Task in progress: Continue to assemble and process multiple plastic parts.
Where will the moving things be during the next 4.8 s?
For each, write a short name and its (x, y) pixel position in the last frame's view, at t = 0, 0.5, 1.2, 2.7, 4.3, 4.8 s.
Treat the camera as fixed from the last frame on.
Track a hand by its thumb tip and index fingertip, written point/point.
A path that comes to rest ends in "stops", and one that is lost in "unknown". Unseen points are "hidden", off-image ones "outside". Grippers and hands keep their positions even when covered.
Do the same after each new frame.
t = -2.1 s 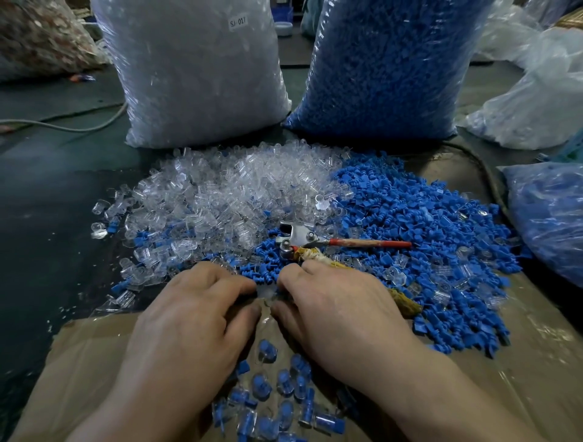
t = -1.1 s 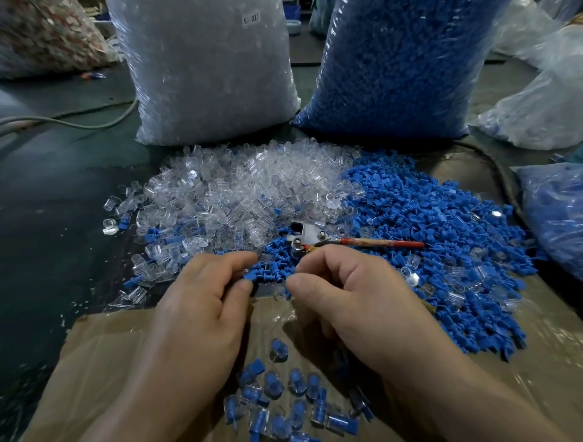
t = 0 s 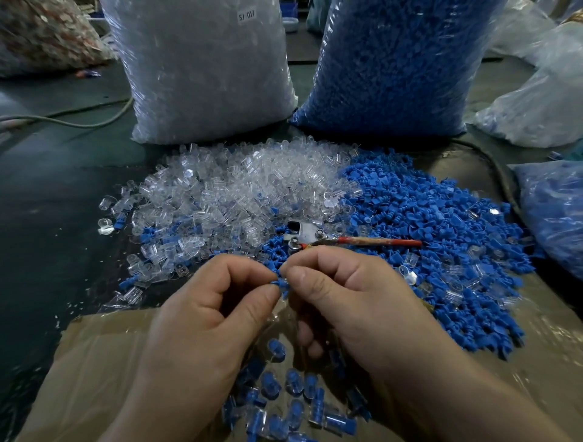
cutting pliers with red and yellow handles: (324, 240) (324, 240) (323, 249) (300, 276) (326, 254) (326, 254)
small blue plastic plug: (279, 283) (277, 284) (273, 285) (237, 257) (282, 286) (291, 314)
small clear plastic cap: (284, 282) (278, 288) (275, 289) (239, 248) (279, 292) (281, 309)
left hand: (273, 299)/(271, 271) (269, 304)/(269, 264) (272, 311)/(271, 284) (239, 273)/(233, 261) (264, 287)/(271, 282) unknown
right hand: (287, 271)/(278, 281) (287, 284)/(281, 287) (311, 271)/(319, 216) (312, 306)/(300, 256) (295, 277)/(299, 289) (291, 305)/(303, 338)

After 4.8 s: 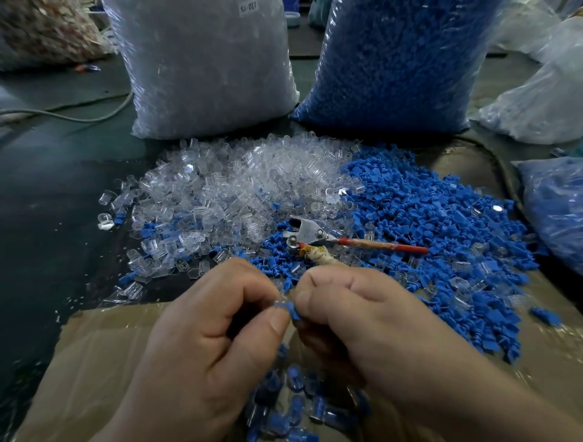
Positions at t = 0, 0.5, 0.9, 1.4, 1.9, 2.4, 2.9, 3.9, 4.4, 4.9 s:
cutting pliers with red and yellow handles: (322, 249) (322, 249) (322, 249) (322, 249) (322, 249) (322, 249) (331, 252) (337, 246) (325, 237) (328, 240)
small blue plastic plug: (291, 311) (288, 332) hidden hidden hidden hidden hidden hidden hidden hidden
small clear plastic cap: (281, 305) (278, 328) hidden hidden hidden hidden hidden hidden hidden hidden
handful of blue plastic plugs: (487, 333) (487, 333) (487, 333) (487, 333) (487, 333) (462, 350) (450, 346) (433, 340) (338, 287) (359, 299)
right hand: (292, 301)/(304, 334) (310, 304)/(326, 323) (293, 324)/(307, 337) (404, 221)/(392, 236) (475, 409)/(518, 346) (423, 377)/(425, 258) (384, 302)/(402, 287) (409, 355)/(422, 311) (313, 296)/(324, 264) (382, 359)/(401, 301)

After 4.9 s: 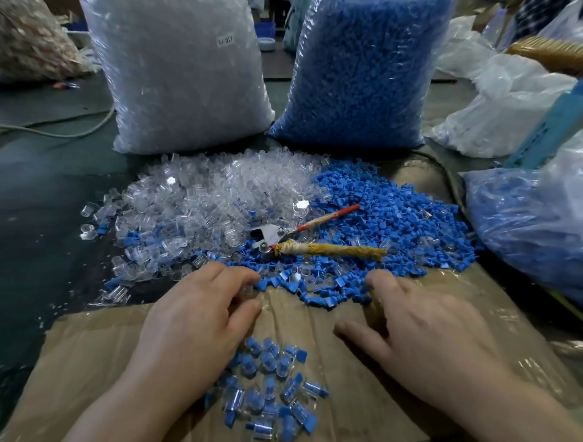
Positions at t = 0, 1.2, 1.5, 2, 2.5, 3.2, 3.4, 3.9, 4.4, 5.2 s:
handful of blue plastic plugs: (323, 288) (303, 286) (276, 278) hidden hidden hidden hidden hidden hidden hidden
small clear plastic cap: (248, 292) hidden hidden (231, 273) (231, 270) (244, 266) (246, 274) (253, 277) (256, 278) (250, 279)
small blue plastic plug: hidden hidden hidden hidden hidden (252, 260) (258, 270) (258, 275) (258, 274) (254, 277)
left hand: (265, 298)/(266, 272) (255, 293)/(260, 289) (269, 304)/(267, 291) (242, 285)/(243, 255) (244, 276)/(241, 261) (251, 289)/(241, 250) (273, 306)/(251, 264) (266, 299)/(250, 260) (262, 296)/(256, 264) (251, 292)/(245, 269)
right hand: (339, 332)/(360, 289) (299, 306)/(314, 281) (285, 275)/(285, 272) (268, 271)/(273, 286) (275, 252)/(273, 258) (267, 270)/(248, 270) (265, 270)/(260, 271) (262, 275)/(252, 274) (262, 273)/(257, 274) (264, 280)/(251, 252)

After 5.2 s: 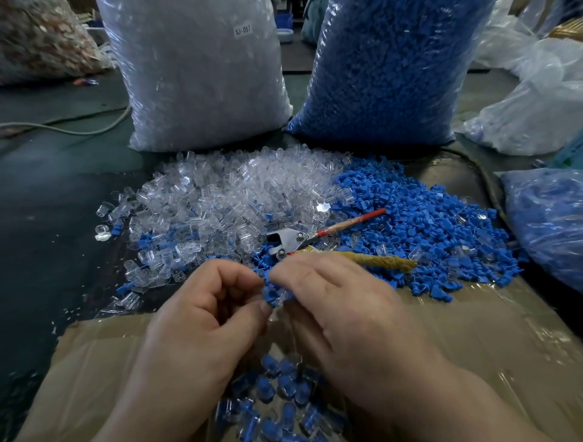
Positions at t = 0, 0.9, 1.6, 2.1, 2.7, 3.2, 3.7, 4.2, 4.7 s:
cutting pliers with red and yellow handles: (317, 241) (320, 237) (306, 281) (306, 286) (316, 261) (308, 256) stops
small clear plastic cap: (268, 295) (249, 280) (243, 269) (241, 273) (259, 290) (274, 305) (275, 309) hidden hidden
small blue plastic plug: (271, 293) (259, 278) (242, 276) (242, 278) (266, 293) (278, 296) (276, 303) hidden hidden
left hand: (268, 312)/(262, 283) (253, 291)/(250, 280) (237, 290)/(241, 273) (244, 285)/(237, 271) (261, 296)/(262, 283) (263, 300)/(274, 281) (271, 306)/(268, 323) (266, 351)/(253, 344) (274, 316)/(265, 296)
right hand: (283, 298)/(268, 264) (347, 249)/(332, 214) (331, 315)/(312, 254) (324, 317)/(312, 281) (316, 279)/(334, 236) (290, 305)/(289, 308) (277, 299)/(289, 315) (277, 315)/(290, 288) (271, 302)/(288, 303)

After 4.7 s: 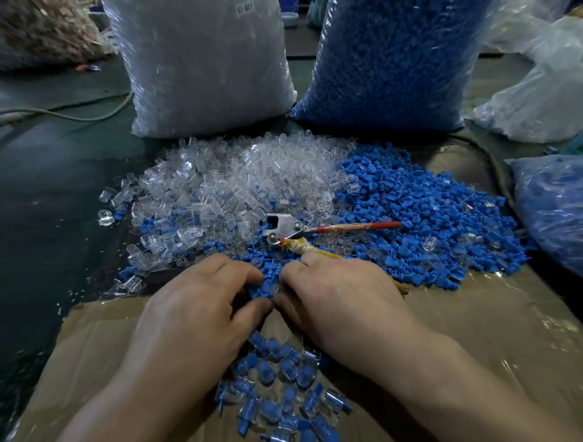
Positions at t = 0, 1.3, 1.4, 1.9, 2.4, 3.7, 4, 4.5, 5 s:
cutting pliers with red and yellow handles: (308, 240) (308, 240) (308, 240) (308, 240) (308, 240) (299, 247) (300, 255) (301, 260) (301, 266)
small clear plastic cap: hidden (277, 294) (277, 297) (265, 281) hidden (232, 251) (233, 240) (233, 245) (237, 261)
small blue plastic plug: hidden hidden hidden (270, 283) (269, 277) (234, 246) (235, 251) (234, 256) (238, 263)
left hand: (272, 300)/(264, 281) (276, 308)/(268, 297) (279, 311)/(273, 305) (256, 279)/(259, 281) (267, 289)/(269, 290) (233, 257)/(233, 260) (244, 259)/(235, 262) (226, 269)/(227, 263) (233, 274)/(235, 266)
right hand: (269, 287)/(287, 288) (292, 265)/(295, 266) (297, 263)/(301, 265) (276, 284)/(269, 282) (279, 280)/(271, 277) (335, 276)/(324, 228) (337, 285)/(319, 230) (329, 291)/(312, 237) (326, 294)/(317, 249)

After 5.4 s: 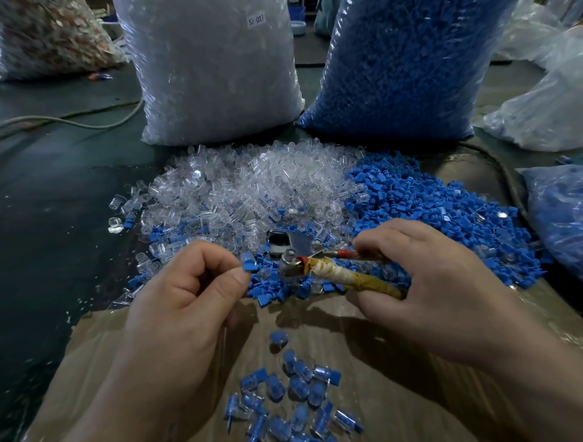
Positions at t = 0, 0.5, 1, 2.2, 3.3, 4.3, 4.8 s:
cutting pliers with red and yellow handles: (328, 265) (326, 252) stops
small blue plastic plug: (250, 266) (269, 279) (290, 293) hidden hidden hidden hidden
small clear plastic cap: hidden hidden hidden hidden hidden (295, 318) (297, 300)
left hand: (245, 279)/(244, 280) (277, 296)/(282, 297) (279, 294)/(275, 306) (272, 299)/(261, 274) (279, 310)/(291, 280) (250, 276)/(245, 241) (272, 287)/(263, 263)
right hand: (349, 297)/(343, 252) (321, 272)/(331, 242) (300, 290)/(301, 298) (291, 332)/(293, 340) (278, 305)/(300, 301) (282, 312)/(293, 313) (288, 304)/(294, 306)

